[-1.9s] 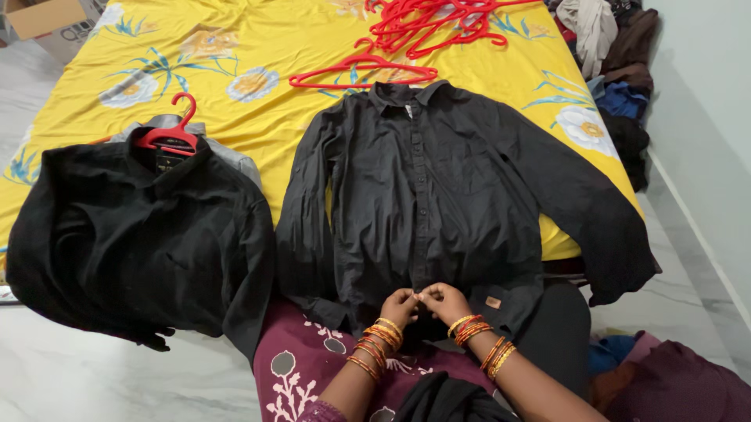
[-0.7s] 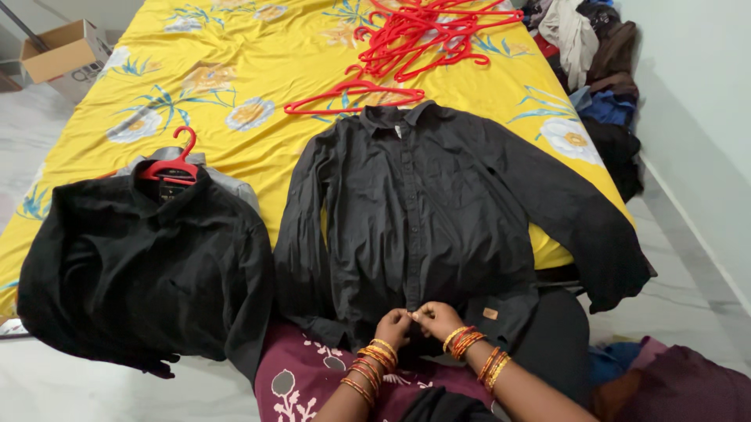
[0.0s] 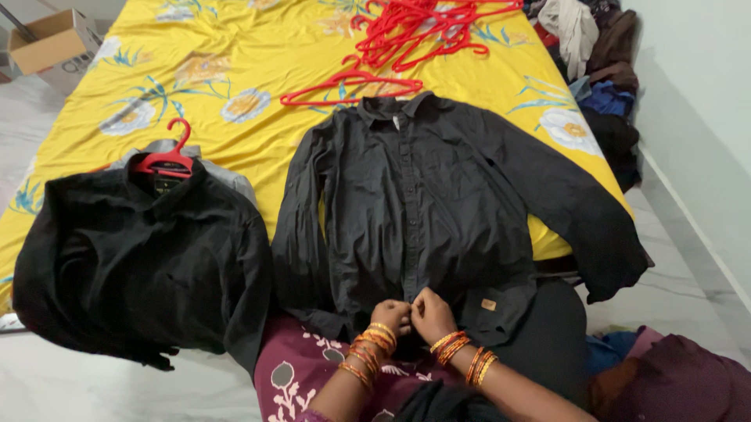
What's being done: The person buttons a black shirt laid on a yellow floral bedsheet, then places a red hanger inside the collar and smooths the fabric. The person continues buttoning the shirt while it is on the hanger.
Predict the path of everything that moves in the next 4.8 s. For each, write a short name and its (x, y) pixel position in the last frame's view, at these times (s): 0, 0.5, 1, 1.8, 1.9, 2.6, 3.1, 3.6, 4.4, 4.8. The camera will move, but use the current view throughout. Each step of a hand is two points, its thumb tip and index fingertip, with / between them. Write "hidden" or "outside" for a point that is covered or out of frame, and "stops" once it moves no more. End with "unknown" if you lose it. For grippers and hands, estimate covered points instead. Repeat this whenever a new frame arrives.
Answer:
left hand: (408, 306)/(408, 310) (409, 303)/(412, 305) (409, 301)/(413, 305) (413, 309)/(413, 312) (413, 309)/(414, 313) (410, 302)/(414, 305) (411, 302)/(416, 306) (415, 304)/(418, 308) (414, 313)/(413, 306) (408, 271)/(409, 271)

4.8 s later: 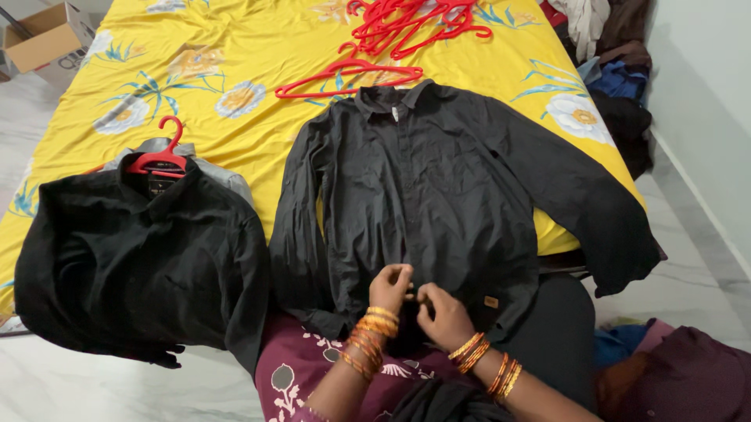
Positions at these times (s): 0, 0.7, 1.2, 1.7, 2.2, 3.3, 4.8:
black button-up shirt: (411, 206) (413, 207) (409, 221) (405, 223) (405, 227) (408, 225) (417, 237)
left hand: (408, 268)/(409, 268) (416, 283)/(415, 280) (411, 317)/(413, 318) (412, 322)/(413, 328) (406, 321)/(410, 325) (403, 312)/(407, 312) (327, 338)/(324, 340)
right hand: (423, 307)/(422, 296) (428, 285)/(427, 275) (419, 317)/(420, 319) (417, 324)/(418, 327) (410, 322)/(416, 322) (421, 314)/(421, 309) (574, 278)/(560, 292)

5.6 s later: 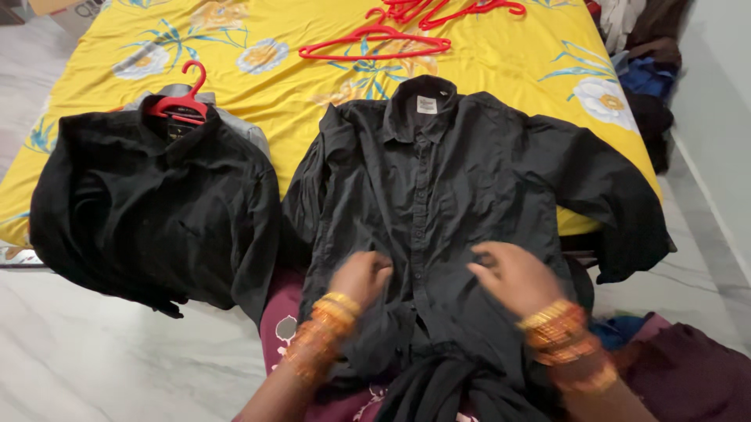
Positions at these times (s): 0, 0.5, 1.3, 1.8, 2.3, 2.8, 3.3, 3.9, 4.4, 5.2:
left hand: (388, 273)/(382, 264) (407, 273)/(403, 264) (412, 277)/(413, 277) (412, 273)/(411, 275) (416, 272)/(418, 275) (416, 276)/(417, 278) (416, 277)/(416, 271) (418, 238)/(410, 241) (411, 244)/(411, 248) (413, 245)/(415, 250)
right hand: (475, 271)/(481, 251) (417, 276)/(421, 275) (422, 272)/(419, 270) (418, 274)/(420, 273) (423, 273)/(423, 275) (419, 276)/(428, 275) (417, 269)/(427, 270) (411, 283)/(418, 280) (425, 243)/(423, 236) (417, 246)/(422, 247)

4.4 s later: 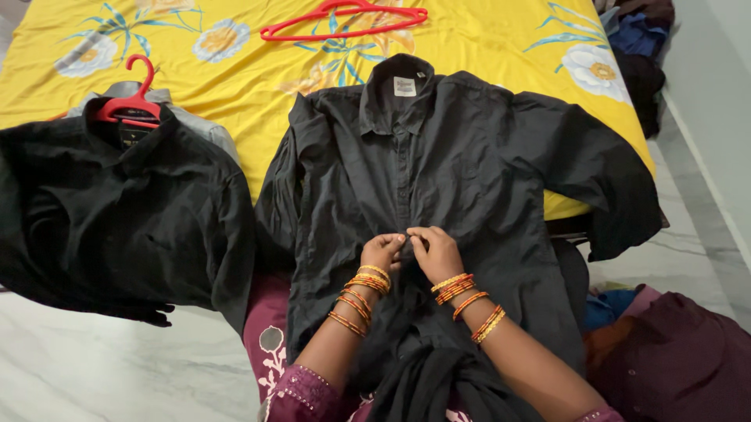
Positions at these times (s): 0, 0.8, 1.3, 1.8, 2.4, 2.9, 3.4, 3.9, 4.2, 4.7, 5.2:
black button-up shirt: (407, 223) (407, 227) (407, 225) (408, 224) (405, 233) (401, 233) (402, 234) (404, 238) (403, 240) (405, 232) (401, 229)
left hand: (401, 236)/(401, 240) (402, 237)/(405, 242) (402, 234)/(405, 236) (404, 192)/(400, 197) (397, 203)/(399, 206) (397, 206)/(400, 209) (395, 205)/(397, 206) (397, 209)/(397, 211) (397, 210)/(398, 213) (403, 173)/(397, 181) (394, 174)/(392, 177)
right hand: (414, 236)/(412, 230) (406, 239)/(412, 240) (407, 241)/(410, 231) (410, 245)/(409, 237) (405, 208)/(408, 202) (404, 207)/(404, 202) (400, 205)/(403, 206) (403, 205)/(412, 205) (405, 209)/(410, 209) (409, 213)/(413, 203) (402, 185)/(404, 185)

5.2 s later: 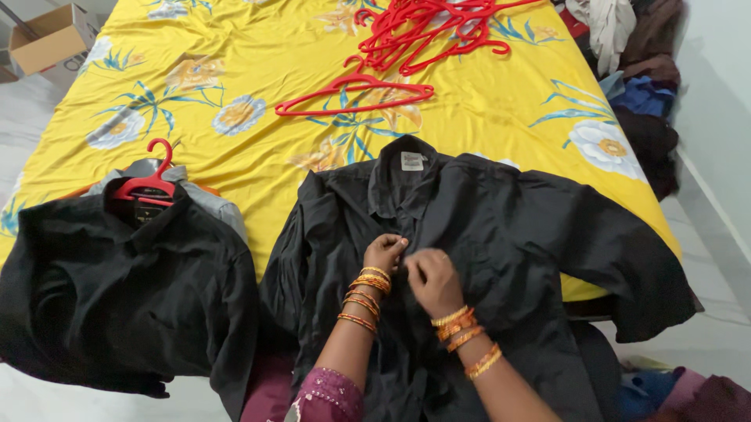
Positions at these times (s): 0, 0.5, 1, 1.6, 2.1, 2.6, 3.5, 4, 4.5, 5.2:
black button-up shirt: (411, 301) (411, 300) (409, 301) (408, 300) (410, 299) (418, 289) (415, 259) (418, 255) (407, 250) (425, 262)
red plastic hanger: (354, 95) (354, 95) (354, 95) (354, 95) (354, 95) (354, 95) (354, 95) (354, 95) (355, 102) (405, 74)
left hand: (405, 239)/(402, 242) (400, 243)/(401, 245) (401, 251)/(404, 254) (403, 247)/(402, 248) (400, 245)/(405, 246) (409, 253)/(396, 234) (365, 203)/(346, 171) (363, 202)/(345, 164) (362, 203)/(346, 172) (386, 199)/(372, 194)
right hand: (411, 261)/(412, 261) (406, 246)/(411, 245) (406, 251)/(408, 252) (405, 250)/(410, 249) (402, 259)/(411, 245) (445, 236)/(441, 220) (450, 183)/(447, 162) (454, 157)/(456, 135) (405, 145)/(403, 132) (464, 183)/(463, 176)

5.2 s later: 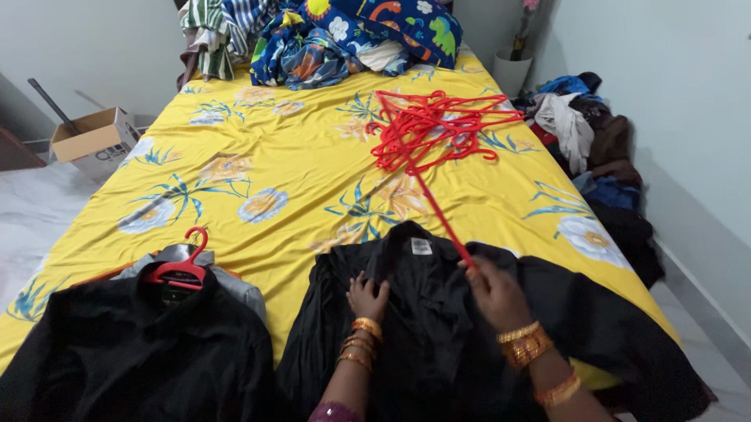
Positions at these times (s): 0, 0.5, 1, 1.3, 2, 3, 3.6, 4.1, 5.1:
black button-up shirt: (429, 349) (422, 359) (417, 356) (413, 355) (414, 352) (421, 357) (430, 355) (428, 368) (432, 353)
red plastic hanger: (427, 193) (422, 215) (344, 252) (328, 267) (403, 259) (412, 267) (420, 272) (437, 297) (430, 270)
left hand: (389, 283)/(374, 278) (365, 266)/(356, 261) (354, 254)/(354, 250) (345, 254)/(344, 250) (348, 250)/(343, 246) (329, 262)/(325, 260) (373, 245)/(368, 243) (394, 297)/(388, 286) (469, 326)/(469, 295)
right hand: (469, 273)/(467, 266) (434, 307)/(431, 298) (399, 305)/(393, 298) (397, 312)/(388, 302) (459, 289)/(459, 273) (442, 291)/(429, 283) (415, 304)/(415, 301) (414, 337)/(422, 334) (477, 249)/(479, 241)

